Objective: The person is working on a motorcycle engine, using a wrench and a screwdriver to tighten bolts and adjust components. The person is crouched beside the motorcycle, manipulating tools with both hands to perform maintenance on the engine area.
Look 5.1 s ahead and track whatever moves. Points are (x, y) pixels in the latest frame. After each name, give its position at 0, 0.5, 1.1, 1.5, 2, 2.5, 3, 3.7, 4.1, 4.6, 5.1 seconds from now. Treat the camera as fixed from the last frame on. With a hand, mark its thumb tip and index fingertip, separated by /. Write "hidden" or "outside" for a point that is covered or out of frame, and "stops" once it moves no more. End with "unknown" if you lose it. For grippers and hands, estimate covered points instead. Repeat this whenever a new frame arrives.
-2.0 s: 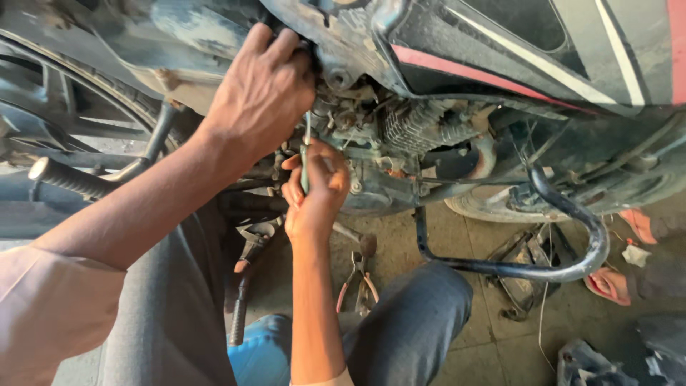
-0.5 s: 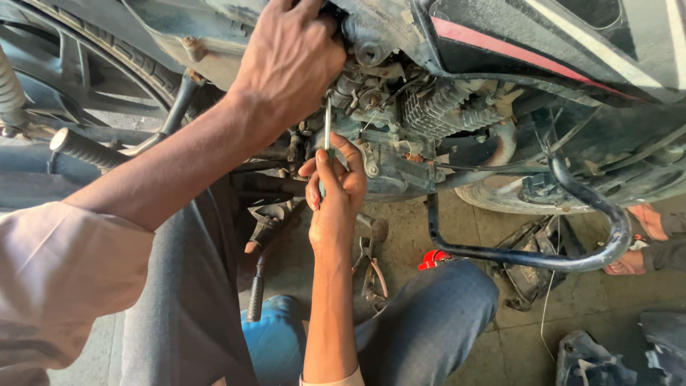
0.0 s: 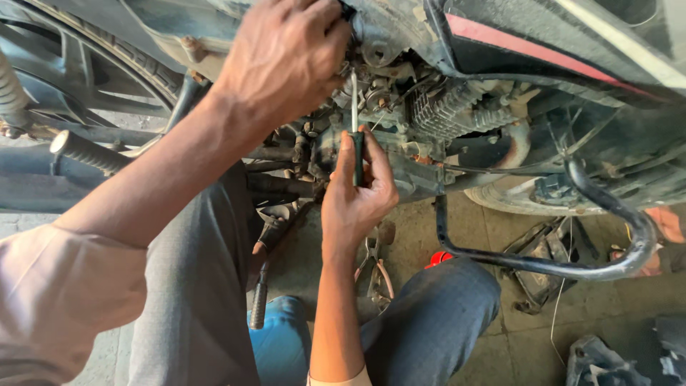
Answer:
green-handled screwdriver: (356, 134) (348, 136) (349, 138) (348, 136) (343, 136) (337, 132) (336, 135) (339, 134) (325, 135) (321, 134) (330, 128)
left hand: (334, 67)/(329, 34) (332, 73)/(341, 43) (328, 73)/(340, 45) (328, 72)/(341, 45) (326, 65)/(335, 35) (326, 64)/(318, 59) (325, 72)/(318, 63) (331, 71)/(327, 54) (322, 83)/(319, 70) (333, 81)/(319, 62) (324, 73)/(333, 51)
right hand: (347, 139)/(360, 128) (342, 145)/(358, 130) (343, 148)/(359, 131) (340, 141)/(361, 128) (340, 140)/(349, 135) (333, 140)/(325, 130) (352, 136)/(325, 139) (332, 137)/(326, 142) (335, 137)/(310, 162) (332, 134)/(319, 166) (324, 135)/(324, 137)

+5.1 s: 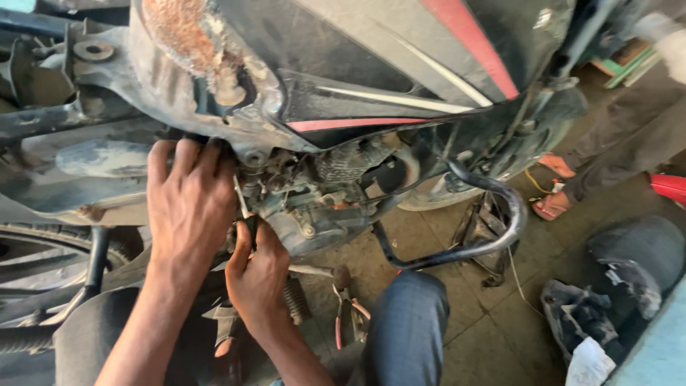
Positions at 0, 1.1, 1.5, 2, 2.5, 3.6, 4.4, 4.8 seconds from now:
green-handled screwdriver: (247, 216) (253, 216) (248, 217) (247, 217) (253, 212) (296, 241) (280, 254) (284, 249)
left hand: (222, 177)/(223, 157) (225, 166)/(220, 158) (225, 168)/(219, 158) (221, 169)/(217, 154) (219, 176)/(217, 150) (232, 247)/(184, 225) (199, 160)/(199, 150) (183, 157)/(192, 159)
right hand: (243, 224)/(245, 223) (246, 228)/(260, 216) (241, 224)/(249, 212) (256, 218)/(239, 217) (244, 215)/(249, 203) (291, 245)/(286, 240) (268, 261)/(267, 260) (271, 255)/(271, 252)

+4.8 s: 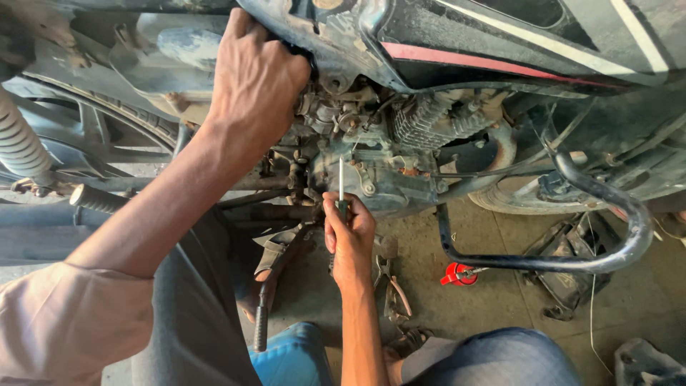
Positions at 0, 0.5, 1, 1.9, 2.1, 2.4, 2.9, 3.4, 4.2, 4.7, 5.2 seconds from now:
green-handled screwdriver: (341, 202) (336, 203) (335, 205) (320, 173) (322, 170) (321, 164) (321, 166) (323, 164) (319, 161) (322, 157) (319, 150)
left hand: (267, 80)/(275, 84) (291, 113)/(277, 86) (292, 112)/(285, 87) (292, 113)/(294, 97) (284, 118)/(291, 106) (284, 119)/(290, 105) (284, 125)/(288, 105) (281, 125)/(285, 106) (298, 106)/(298, 92) (304, 96)/(302, 80) (309, 88)/(309, 75)
right hand: (327, 203)/(327, 201) (321, 207)/(321, 203) (327, 211)/(328, 199) (319, 187)/(333, 168) (319, 186)/(332, 166) (318, 179)/(331, 158) (317, 181)/(332, 159) (321, 171)/(329, 160) (328, 163)/(310, 165) (321, 171)/(330, 166) (315, 155)/(327, 150)

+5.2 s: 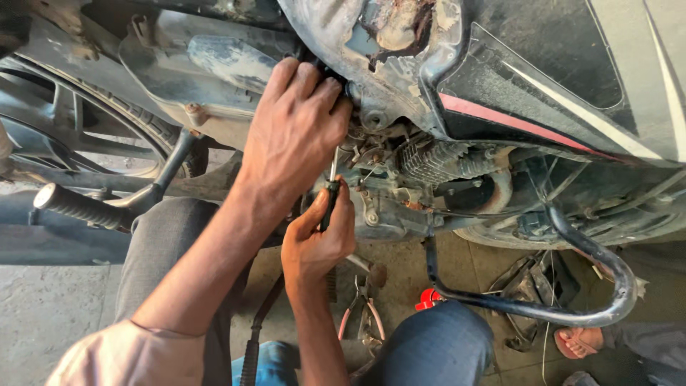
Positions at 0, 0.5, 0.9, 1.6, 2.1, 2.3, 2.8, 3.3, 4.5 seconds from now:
right hand: (328, 186)/(339, 181) (327, 184)/(322, 200) (340, 186)/(316, 216) (329, 178)/(322, 183) (329, 174)/(326, 186) (333, 172)/(319, 195) (342, 169)/(320, 198) (336, 171)/(318, 191) (348, 171)/(326, 202)

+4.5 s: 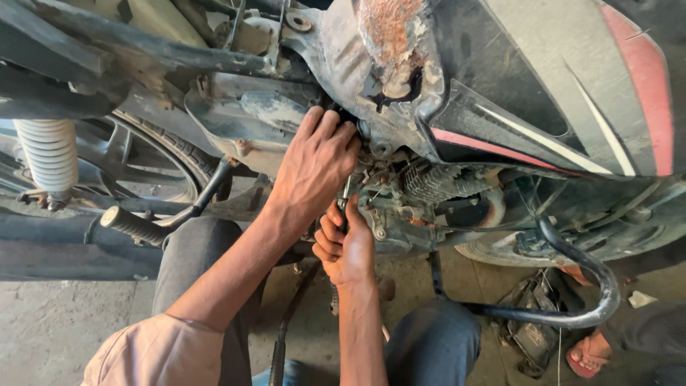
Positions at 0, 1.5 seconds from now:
left hand: (341, 157)/(344, 146) (339, 150)/(349, 132)

